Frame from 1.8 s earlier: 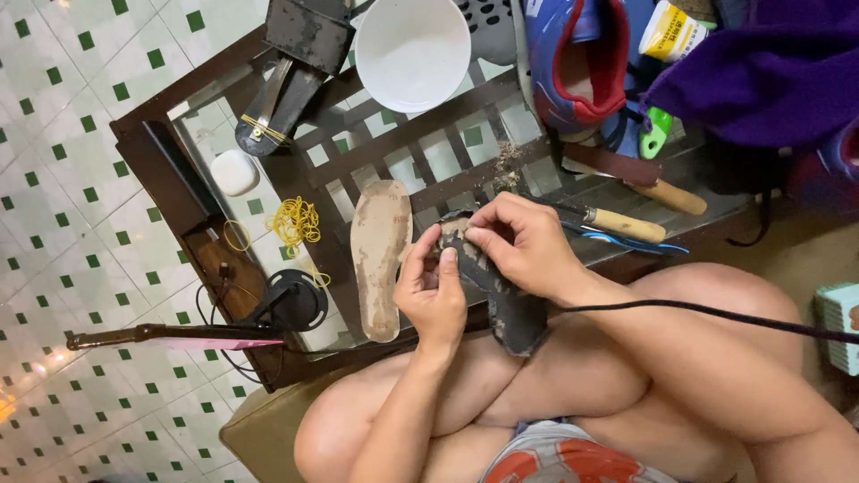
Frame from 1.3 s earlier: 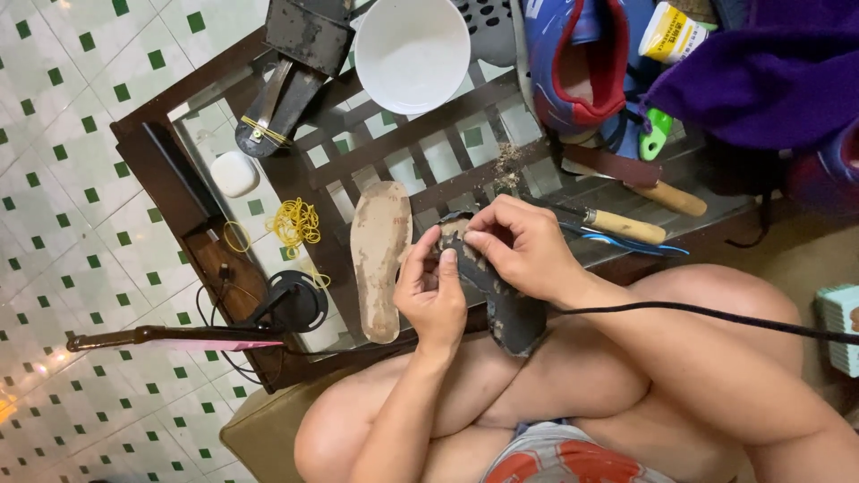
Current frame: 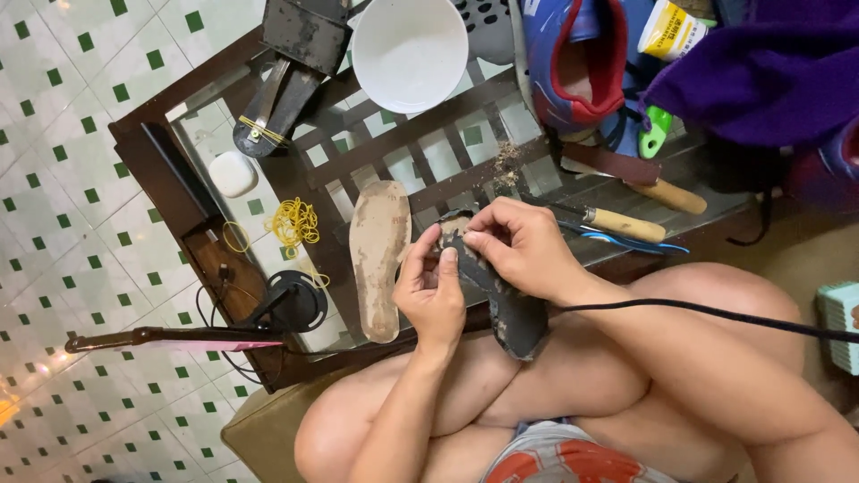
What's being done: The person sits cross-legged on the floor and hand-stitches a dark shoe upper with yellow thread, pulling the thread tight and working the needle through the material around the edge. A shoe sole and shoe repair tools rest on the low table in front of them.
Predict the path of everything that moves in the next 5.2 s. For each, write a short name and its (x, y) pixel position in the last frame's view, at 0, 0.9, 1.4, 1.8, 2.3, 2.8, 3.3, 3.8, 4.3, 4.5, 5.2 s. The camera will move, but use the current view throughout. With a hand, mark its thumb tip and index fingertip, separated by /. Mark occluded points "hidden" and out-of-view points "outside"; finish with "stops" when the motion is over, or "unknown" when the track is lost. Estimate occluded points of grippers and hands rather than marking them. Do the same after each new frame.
right hand: (469, 239)/(470, 238) (472, 240)/(472, 238) (473, 246)/(473, 245) (473, 239)/(473, 238) (472, 238)/(472, 236) (478, 238)/(488, 237) (475, 245)/(480, 243) stops

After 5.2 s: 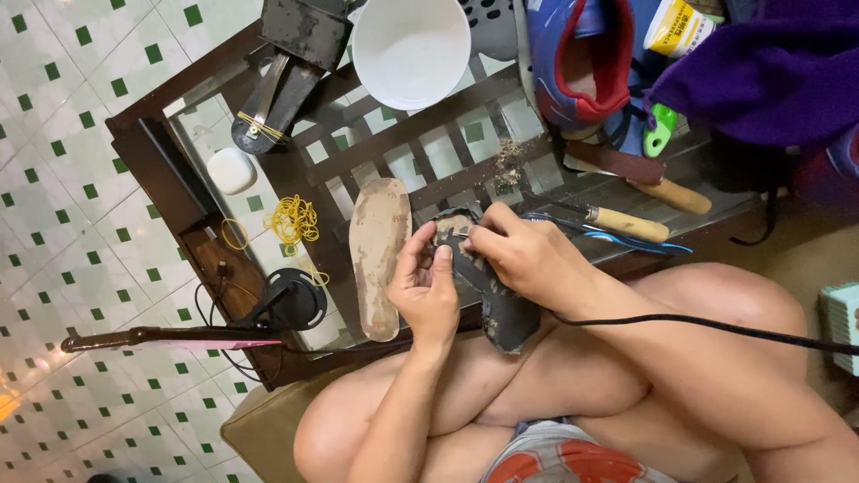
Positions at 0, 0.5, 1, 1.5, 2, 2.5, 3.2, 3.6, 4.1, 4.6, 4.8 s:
left hand: (447, 246)/(430, 223) (447, 244)/(433, 221) (442, 245)/(426, 222) (448, 246)/(437, 226) (446, 246)/(434, 223) (450, 245)/(439, 223) (454, 242)/(447, 222) (454, 247)/(445, 224) (456, 244)/(447, 224) (461, 248)/(442, 253) (459, 248)/(438, 253)
right hand: (476, 237)/(480, 247) (472, 239)/(481, 247) (471, 240)/(476, 239) (468, 239)/(483, 243) (473, 236)/(485, 243) (474, 239)/(481, 239) (476, 237)/(488, 243) (484, 226)/(490, 234) (473, 240)/(481, 241) (480, 239)/(499, 247) (480, 243)/(500, 247)

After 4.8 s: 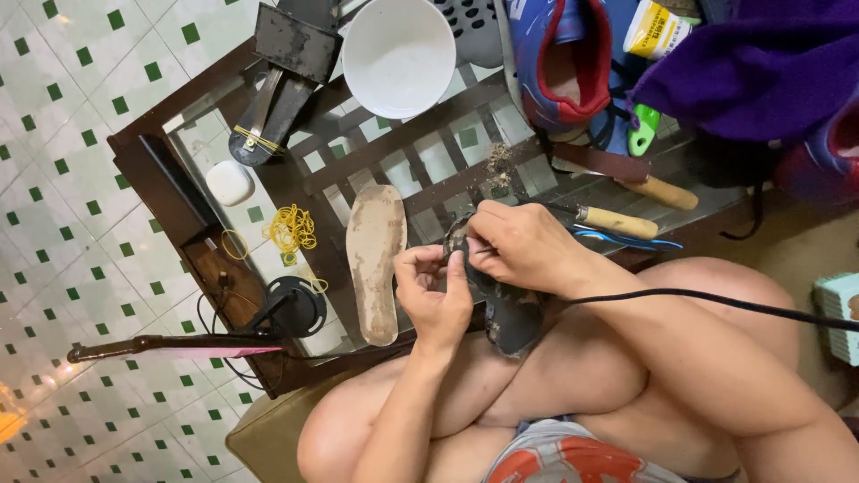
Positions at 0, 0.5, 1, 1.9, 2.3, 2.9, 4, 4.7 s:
worn black shoe sole with tan patches: (498, 288) (500, 286) (492, 289) (483, 274) stops
left hand: (453, 252)/(432, 257) (452, 247)/(429, 263) (447, 254)/(421, 269) (438, 244)/(418, 238) (439, 246)/(419, 237) (439, 247)/(424, 238) stops
right hand: (473, 246)/(492, 250) (470, 235)/(489, 241) (508, 172)/(515, 184) (506, 166)/(508, 166) (505, 167)/(510, 167) (510, 161)/(502, 163) (507, 167)/(513, 170) (491, 185)/(495, 187)

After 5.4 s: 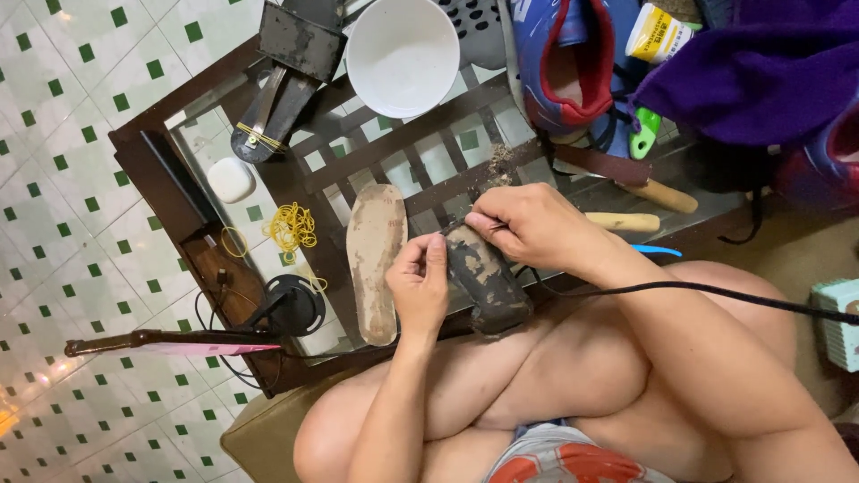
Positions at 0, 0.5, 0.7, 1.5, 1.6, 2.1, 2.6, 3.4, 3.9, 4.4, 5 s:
worn black shoe sole with tan patches: (486, 275) (488, 275) (490, 277) (500, 297) (497, 295) (507, 261) (493, 266) (497, 281) (504, 306) stops
left hand: (438, 239)/(450, 239) (439, 245)/(444, 259) (442, 246)/(448, 242) (457, 260)/(460, 261) (453, 256)/(455, 260) (422, 228)/(439, 247) (482, 248)/(457, 206) (454, 249)/(432, 211) (467, 262)/(454, 224) stops
right hand: (475, 214)/(494, 229) (476, 223)/(503, 244) (479, 224)/(508, 250) (470, 250)/(503, 272) (472, 247)/(504, 268) (504, 197)/(530, 225) (493, 200)/(516, 230) (489, 274)/(492, 239) (474, 240)/(481, 227) (484, 228)/(488, 227) (493, 224)/(486, 221)

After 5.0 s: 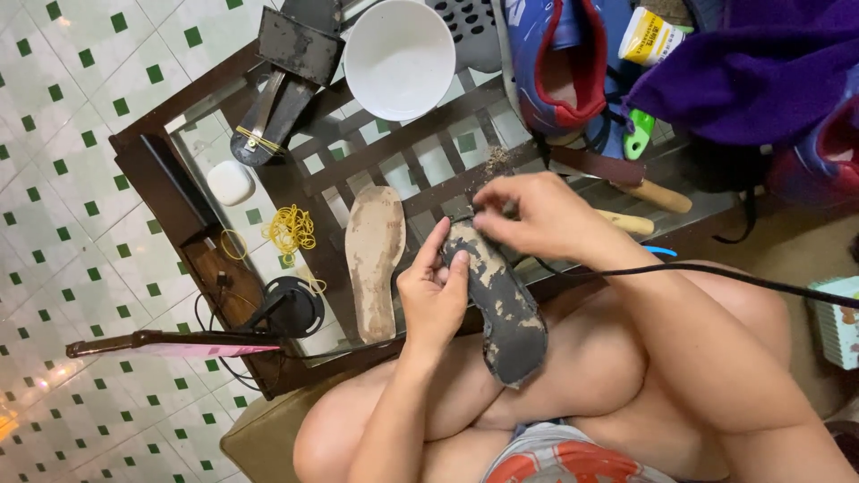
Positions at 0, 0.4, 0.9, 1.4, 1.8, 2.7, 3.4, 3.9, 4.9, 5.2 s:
worn black shoe sole with tan patches: (498, 301) (495, 304) (488, 294) (482, 291) (477, 284) (480, 292) (484, 304) (482, 297) (494, 270) (492, 270)
left hand: (458, 259)/(444, 223) (461, 260)/(448, 224) (455, 260)/(447, 225) (472, 261)/(450, 222) (471, 262)/(452, 227) (462, 254)/(442, 221) (462, 255)/(443, 221) (465, 252)/(454, 240) (452, 259)/(433, 216) (452, 258)/(432, 215)
right hand: (489, 222)/(482, 219) (481, 216)/(494, 205) (486, 226)/(495, 245) (478, 229)/(481, 247) (483, 234)/(484, 246) (475, 236)/(483, 248) (481, 238)/(493, 249) (504, 224)/(491, 196) (500, 218)/(507, 212) (484, 222)/(488, 226)

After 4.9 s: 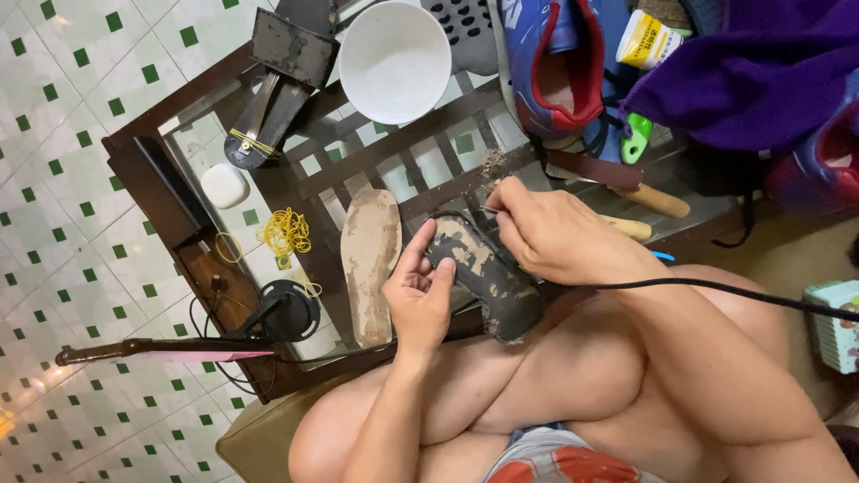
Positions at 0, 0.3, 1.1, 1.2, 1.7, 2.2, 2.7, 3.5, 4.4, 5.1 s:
right hand: (498, 222)/(505, 216) (481, 226)/(486, 231) (470, 241)/(475, 243) (470, 243)/(475, 246) (473, 238)/(474, 237) (472, 236)/(472, 236) (471, 242)/(474, 243) (472, 228)/(469, 231) (469, 232)/(470, 230) (470, 242)/(472, 243)

